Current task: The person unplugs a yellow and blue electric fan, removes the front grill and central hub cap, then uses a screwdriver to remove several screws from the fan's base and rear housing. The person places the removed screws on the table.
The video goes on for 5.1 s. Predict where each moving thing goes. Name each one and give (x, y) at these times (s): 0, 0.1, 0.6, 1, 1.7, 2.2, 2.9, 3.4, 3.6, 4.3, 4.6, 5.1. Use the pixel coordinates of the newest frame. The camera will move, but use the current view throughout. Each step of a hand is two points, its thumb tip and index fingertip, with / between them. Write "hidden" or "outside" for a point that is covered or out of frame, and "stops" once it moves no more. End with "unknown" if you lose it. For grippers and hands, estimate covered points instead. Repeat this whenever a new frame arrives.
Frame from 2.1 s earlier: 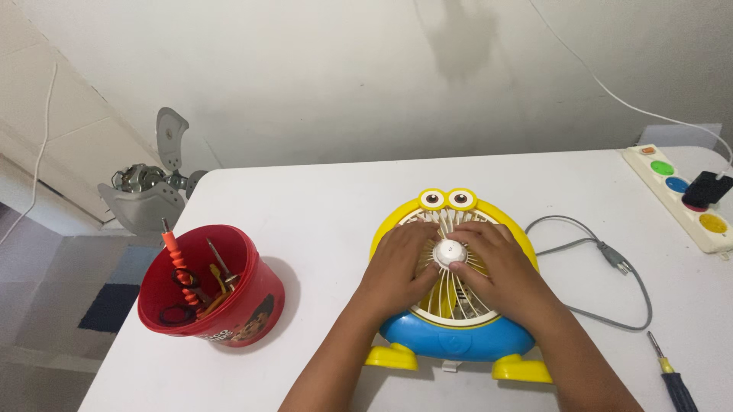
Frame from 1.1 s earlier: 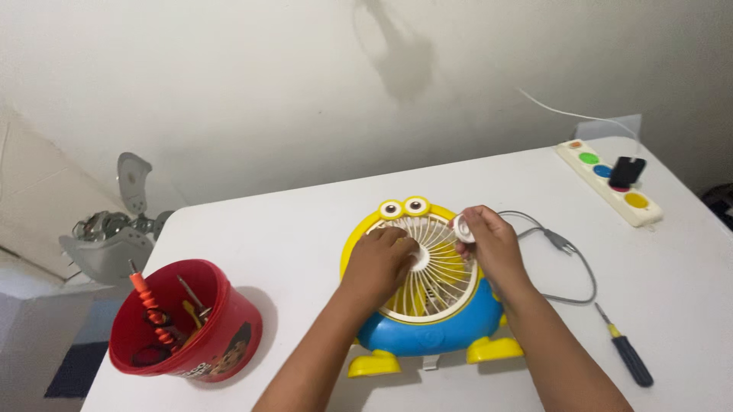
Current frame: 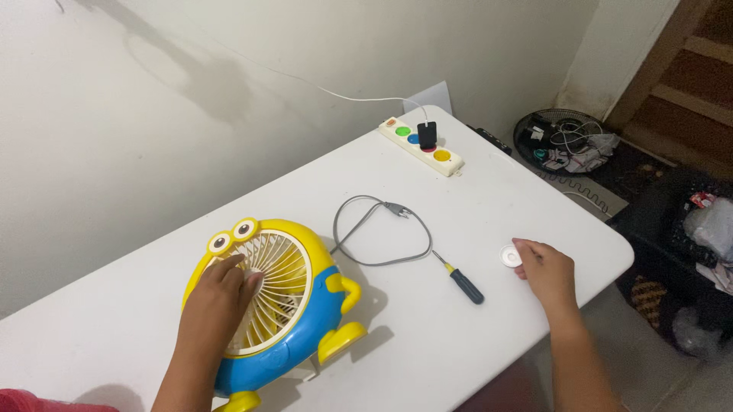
yellow and blue cartoon desk fan with white back: (268, 307) (265, 307) (266, 307) (260, 310) (250, 309) (230, 306) (194, 328) (224, 315) (218, 319) (220, 318) (220, 318) (238, 307)
black and yellow screwdriver: (460, 279) (460, 279) (459, 278) (411, 300) (384, 304) (316, 286) outside outside outside (328, 263) (318, 260) (316, 258)
left hand: (258, 277)/(243, 271) (254, 282)/(243, 278) (294, 405)/(258, 341) outside/(231, 364) outside/(213, 376) (260, 410)/(211, 379) (310, 405)/(278, 356) (322, 388)/(296, 351) (308, 400)/(286, 357) outside/(282, 380) (178, 400)/(163, 382) (161, 350)/(175, 330)
right hand: (517, 247)/(516, 243) (520, 244)/(517, 239) (452, 294)/(465, 274) (396, 304)/(398, 302) (343, 332)/(357, 309) (260, 321)/(277, 304) outside outside outside (323, 276)/(320, 259) (326, 264)/(316, 267) (325, 256)/(316, 262)

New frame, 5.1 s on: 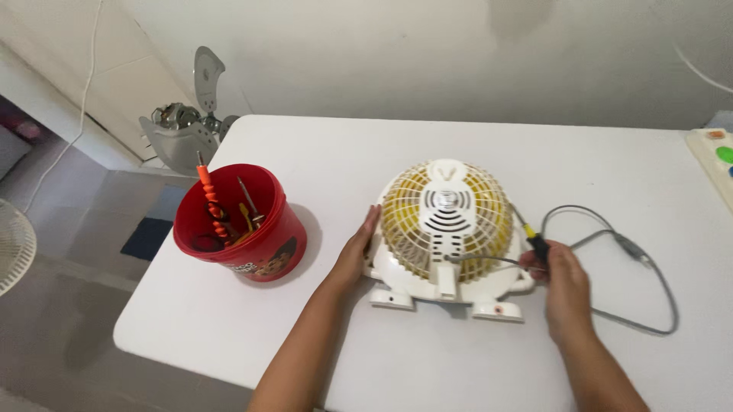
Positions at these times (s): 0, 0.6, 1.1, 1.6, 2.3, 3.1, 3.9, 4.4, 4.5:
black and yellow screwdriver: (534, 238) (583, 267) (526, 293) (513, 297) (512, 296) (509, 296) (506, 306) (508, 308) (514, 307)
left hand: (369, 223)/(376, 211) (374, 256)/(377, 242) (458, 345)/(458, 340) (476, 369)/(482, 333) (474, 370)/(479, 334) (469, 374)/(471, 340) (470, 377)/(470, 344) (472, 362)/(480, 326) (472, 340)/(481, 315)
right hand: (562, 247)/(537, 244) (599, 259)/(593, 256) (508, 301)/(517, 282) (501, 308)/(504, 288) (495, 302)/(516, 291) (496, 298)/(523, 301) (508, 319)/(508, 302) (487, 309)/(508, 283) (487, 309)/(520, 287)

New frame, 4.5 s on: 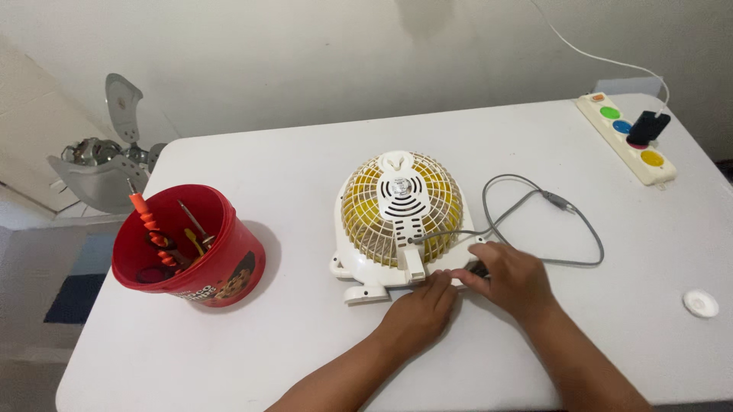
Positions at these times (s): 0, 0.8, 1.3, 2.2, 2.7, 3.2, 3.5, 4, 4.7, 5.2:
left hand: (446, 309)/(450, 285) (439, 292)/(446, 268) (443, 289)/(447, 267) (438, 289)/(446, 266) stops
right hand: (453, 277)/(477, 250) (470, 282)/(475, 252) (451, 283)/(463, 250) (457, 283)/(469, 244) (465, 283)/(461, 256) (457, 283)/(463, 252) (468, 282)/(456, 257) (454, 281)/(461, 251) (464, 282)/(462, 258) (458, 281)/(462, 249)

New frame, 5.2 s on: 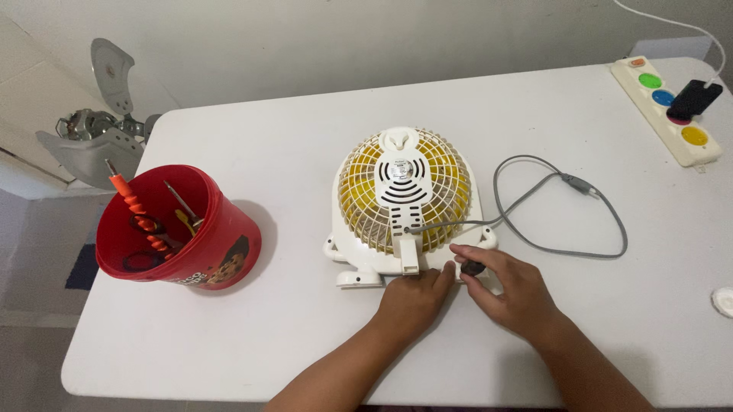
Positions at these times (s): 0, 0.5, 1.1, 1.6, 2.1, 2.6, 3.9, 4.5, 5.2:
right hand: (462, 281)/(468, 249) (458, 285)/(466, 247) (465, 290)/(461, 260) (466, 281)/(470, 252) (472, 284)/(464, 259) (478, 282)/(473, 256) (455, 285)/(464, 258) (450, 288)/(466, 248) (466, 287)/(464, 254)

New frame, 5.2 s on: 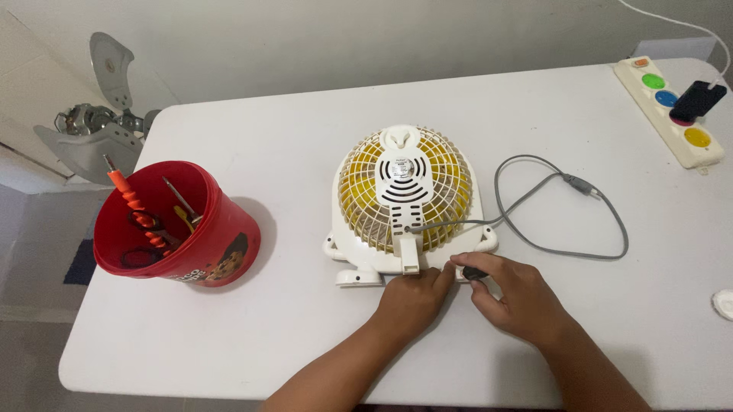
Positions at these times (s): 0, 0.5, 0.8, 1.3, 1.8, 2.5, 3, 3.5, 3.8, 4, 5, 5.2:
right hand: (468, 285)/(466, 252) (466, 282)/(470, 250) (459, 288)/(459, 253) (471, 285)/(466, 253) (474, 282)/(472, 247) (478, 280)/(482, 247) (471, 286)/(467, 255) (475, 281)/(469, 255) (457, 280)/(471, 248) (466, 278)/(479, 246) stops

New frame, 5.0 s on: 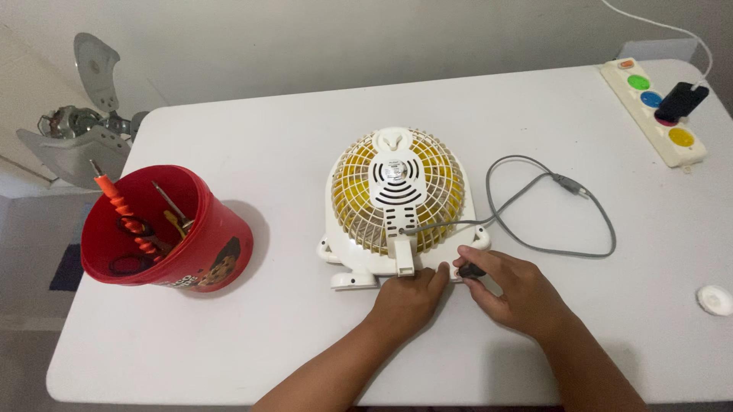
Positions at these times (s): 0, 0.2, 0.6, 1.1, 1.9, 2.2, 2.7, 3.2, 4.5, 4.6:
black and yellow screwdriver: (470, 270) (473, 269) (498, 260) (555, 222) (521, 274) (445, 288) (432, 290) (431, 287) (432, 294) (432, 295)
left hand: (433, 288)/(442, 267) (432, 288)/(442, 267) (435, 289)/(444, 265) (486, 330)/(485, 273) (426, 326)/(413, 297) (420, 319)/(404, 290) (418, 316)/(405, 290) (416, 317)/(403, 294) (418, 312)/(397, 300) (419, 312)/(397, 302)
right hand: (466, 285)/(463, 247) (469, 282)/(468, 244) (493, 268)/(513, 233) (551, 231)/(596, 196) (512, 282)/(555, 264) (440, 301)/(457, 274) (430, 303)/(434, 277) (418, 298)/(430, 279) (417, 310)/(428, 266) (420, 314)/(436, 266)

